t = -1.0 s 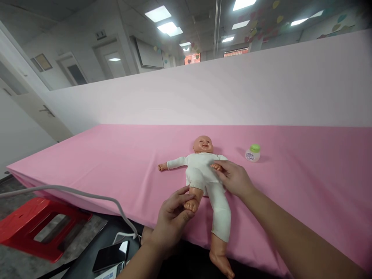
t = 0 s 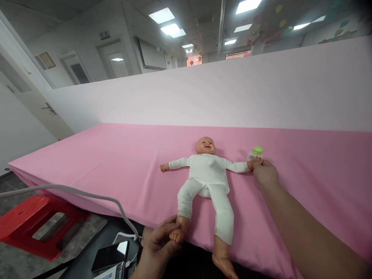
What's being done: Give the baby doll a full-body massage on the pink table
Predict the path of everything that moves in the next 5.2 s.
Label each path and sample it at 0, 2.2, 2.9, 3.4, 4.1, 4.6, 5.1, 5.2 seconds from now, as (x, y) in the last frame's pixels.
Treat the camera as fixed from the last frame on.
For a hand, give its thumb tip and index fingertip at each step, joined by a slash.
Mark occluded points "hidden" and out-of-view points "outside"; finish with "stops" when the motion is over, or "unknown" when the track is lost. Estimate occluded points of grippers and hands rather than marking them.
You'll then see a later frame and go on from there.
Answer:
left hand: (177, 241)/(177, 228) (180, 265)/(180, 238) (169, 174)/(168, 168) (174, 170)/(166, 170) (172, 166)/(166, 159) (172, 165)/(166, 160) (169, 158)/(169, 158) (168, 158)/(168, 158)

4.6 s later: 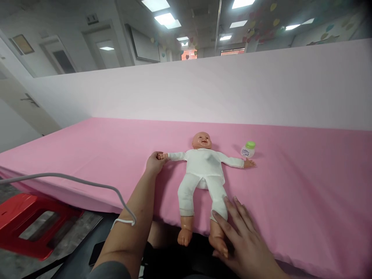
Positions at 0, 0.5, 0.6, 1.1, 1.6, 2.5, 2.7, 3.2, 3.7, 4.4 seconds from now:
left hand: (169, 159)/(163, 155) (166, 153)/(166, 153) (165, 152)/(165, 152) (178, 147)/(178, 144) (199, 161)/(201, 154) (163, 149)/(165, 151) (165, 147)/(167, 147) (196, 159)/(199, 151) (184, 150)/(185, 145) (166, 147)/(168, 148)
right hand: (220, 246)/(213, 214) (238, 244)/(237, 211) (243, 244)/(236, 214) (240, 214)/(232, 193) (222, 194)/(214, 184) (232, 240)/(224, 221) (234, 237)/(225, 219) (225, 196)/(216, 185) (230, 222)/(223, 200) (230, 232)/(223, 211)

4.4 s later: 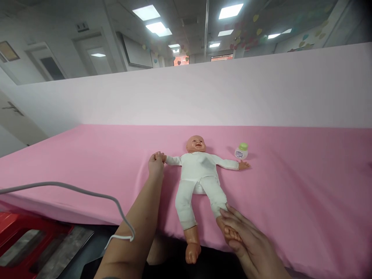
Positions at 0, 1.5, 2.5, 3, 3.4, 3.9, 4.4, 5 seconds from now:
left hand: (160, 153)/(162, 153) (158, 155)/(161, 158) (191, 164)/(192, 157) (164, 154)/(166, 154) (159, 155)/(161, 161) (176, 156)/(176, 153) (189, 166)/(193, 158) (158, 156)/(161, 158)
right hand: (228, 240)/(220, 218) (226, 242)/(219, 223) (210, 195)/(206, 182) (232, 235)/(223, 211) (226, 247)/(218, 224) (226, 214)/(219, 196) (216, 197)/(210, 184) (227, 236)/(219, 217)

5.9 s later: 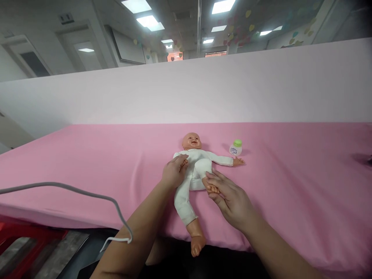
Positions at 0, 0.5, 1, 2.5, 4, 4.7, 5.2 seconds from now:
left hand: (186, 164)/(189, 156) (167, 153)/(167, 150) (155, 153)/(157, 154) unknown
right hand: (210, 194)/(205, 182) (226, 217)/(217, 200) (221, 229)/(214, 214) (228, 226)/(217, 208) (214, 178)/(211, 177) (212, 178)/(209, 176) (212, 177)/(207, 170)

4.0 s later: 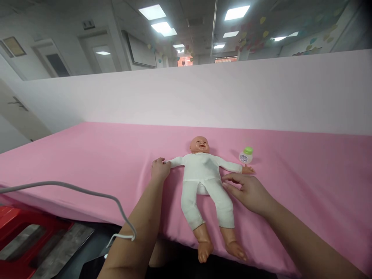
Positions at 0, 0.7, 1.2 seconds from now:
left hand: (169, 164)/(165, 160) (191, 167)/(190, 160) (212, 168)/(206, 162)
right hand: (225, 184)/(220, 183) (222, 184)/(218, 181) (221, 183)/(216, 175)

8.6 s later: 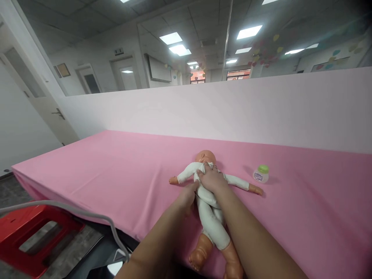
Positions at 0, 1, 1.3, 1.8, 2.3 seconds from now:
right hand: (199, 169)/(206, 162) (196, 172)/(207, 163) (197, 174)/(206, 164) (211, 192)/(210, 178) (218, 229)/(213, 199)

